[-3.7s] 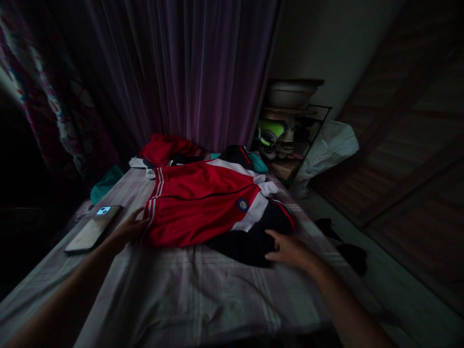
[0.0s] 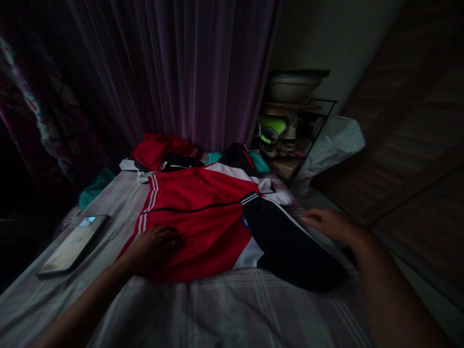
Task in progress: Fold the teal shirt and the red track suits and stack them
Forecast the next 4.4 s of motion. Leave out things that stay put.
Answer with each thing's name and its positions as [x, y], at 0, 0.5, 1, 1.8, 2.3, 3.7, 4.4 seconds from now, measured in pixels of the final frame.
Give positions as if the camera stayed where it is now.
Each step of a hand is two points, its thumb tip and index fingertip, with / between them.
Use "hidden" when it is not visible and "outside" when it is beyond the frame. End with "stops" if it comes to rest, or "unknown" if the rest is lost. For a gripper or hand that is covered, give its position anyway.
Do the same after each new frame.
red track jacket with navy sleeves: [212, 215] [210, 214] [209, 214] [213, 213] [214, 214] [212, 205] [204, 204]
left hand: [175, 242]/[179, 239] [174, 245]/[178, 241] [172, 216]/[176, 210] [175, 220]/[177, 209] [153, 198]/[158, 194] [166, 224]/[169, 210] [131, 248]/[131, 246]
right hand: [297, 221]/[298, 221] [273, 235]/[272, 236] [274, 212]/[278, 213] [287, 210]/[292, 209] unknown

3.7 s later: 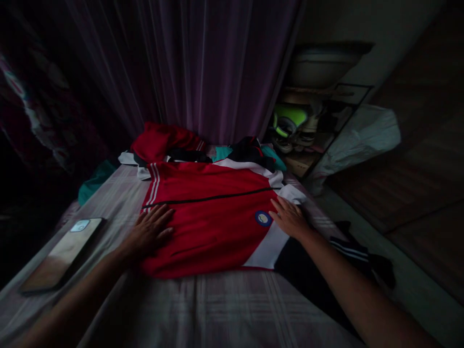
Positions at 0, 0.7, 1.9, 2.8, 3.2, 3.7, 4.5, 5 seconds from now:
red track jacket with navy sleeves: [220, 208] [212, 211] [218, 207] [216, 205] [204, 201] [207, 203] [206, 200] [202, 204]
left hand: [168, 229]/[172, 212] [126, 264]/[128, 257] [136, 250]/[141, 241] [147, 247]/[141, 251] [132, 250]/[132, 256] [120, 259]/[135, 242] [152, 254]/[155, 226] [154, 253]/[148, 225]
right hand: [270, 213]/[270, 201] [271, 273]/[266, 267] [286, 187]/[286, 186] [164, 170]/[165, 164] [156, 157]/[157, 156] [165, 180]/[160, 171] [210, 168]/[211, 164] [174, 178]/[174, 173]

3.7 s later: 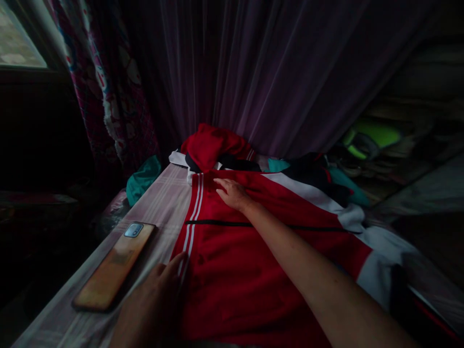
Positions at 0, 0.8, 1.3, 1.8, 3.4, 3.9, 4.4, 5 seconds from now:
red track jacket with navy sleeves: [272, 232] [264, 224] [262, 229] [275, 238] [293, 234] [285, 232] [272, 240] [299, 260]
left hand: [169, 279]/[182, 258] [207, 287]/[215, 251] [209, 285]/[206, 247] [210, 283]/[208, 260] [202, 240]/[197, 235] [181, 279]/[168, 257] unknown
right hand: [219, 189]/[214, 178] [263, 182]/[262, 176] [225, 188]/[223, 181] [350, 248]/[336, 238] [416, 160]/[417, 138] [406, 270]/[394, 269] [452, 322]/[446, 323] [444, 311]/[414, 283]

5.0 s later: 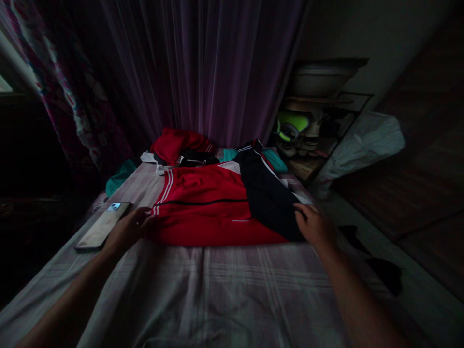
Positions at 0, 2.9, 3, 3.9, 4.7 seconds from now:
red track jacket with navy sleeves: [223, 204] [224, 204] [224, 205] [225, 203] [235, 204]
left hand: [154, 217]/[151, 214] [160, 204]/[153, 206] unknown
right hand: [294, 213]/[289, 206] [265, 223]/[264, 213] [265, 222]/[264, 213] [271, 220]/[269, 212] [296, 217]/[288, 212]

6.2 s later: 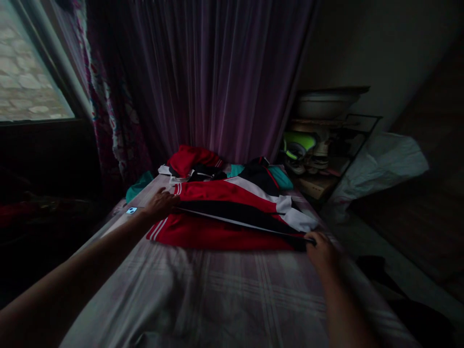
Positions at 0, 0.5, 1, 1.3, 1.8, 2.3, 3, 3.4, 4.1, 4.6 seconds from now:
red track jacket with navy sleeves: [232, 214] [229, 216] [226, 213] [224, 215] [224, 216] [225, 216] [227, 218] [226, 226] [225, 223] [221, 223]
left hand: [173, 203]/[176, 204] [162, 229]/[171, 231] [195, 228]/[195, 217] [196, 228]/[196, 216] [197, 229]/[197, 217] [197, 229]/[197, 217] [165, 241]/[178, 233] [157, 248]/[169, 245] [168, 223]/[167, 223] [193, 237]/[193, 224]
right hand: [307, 242]/[301, 239] [313, 247]/[302, 240] [213, 216]/[213, 206] [247, 227]/[247, 217] [249, 217]/[248, 207] [251, 227]/[250, 218] [309, 260]/[289, 246] [315, 265]/[296, 261] [262, 219]/[263, 220] [244, 240]/[242, 226]

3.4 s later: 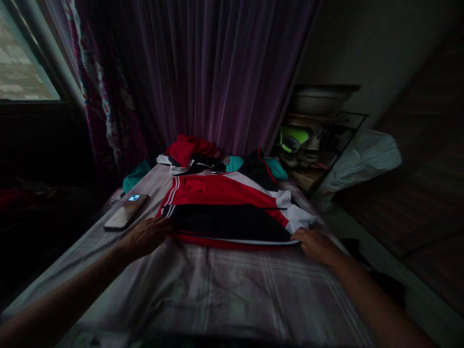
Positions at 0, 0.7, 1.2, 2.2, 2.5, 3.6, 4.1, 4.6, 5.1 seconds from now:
left hand: [165, 230]/[175, 228] [173, 208]/[172, 209] [198, 221]/[197, 210] [202, 224]/[201, 213] [201, 224]/[201, 214] [169, 182]/[171, 182] [183, 179]/[183, 181] [175, 190]/[177, 190] [179, 190]/[182, 189]
right hand: [306, 242]/[290, 240] [261, 205]/[260, 206] [245, 223]/[242, 211] [283, 225]/[278, 224] [283, 225]/[278, 224] [274, 192]/[270, 193] [257, 164]/[262, 161] [281, 179]/[277, 180] [273, 197]/[277, 201]

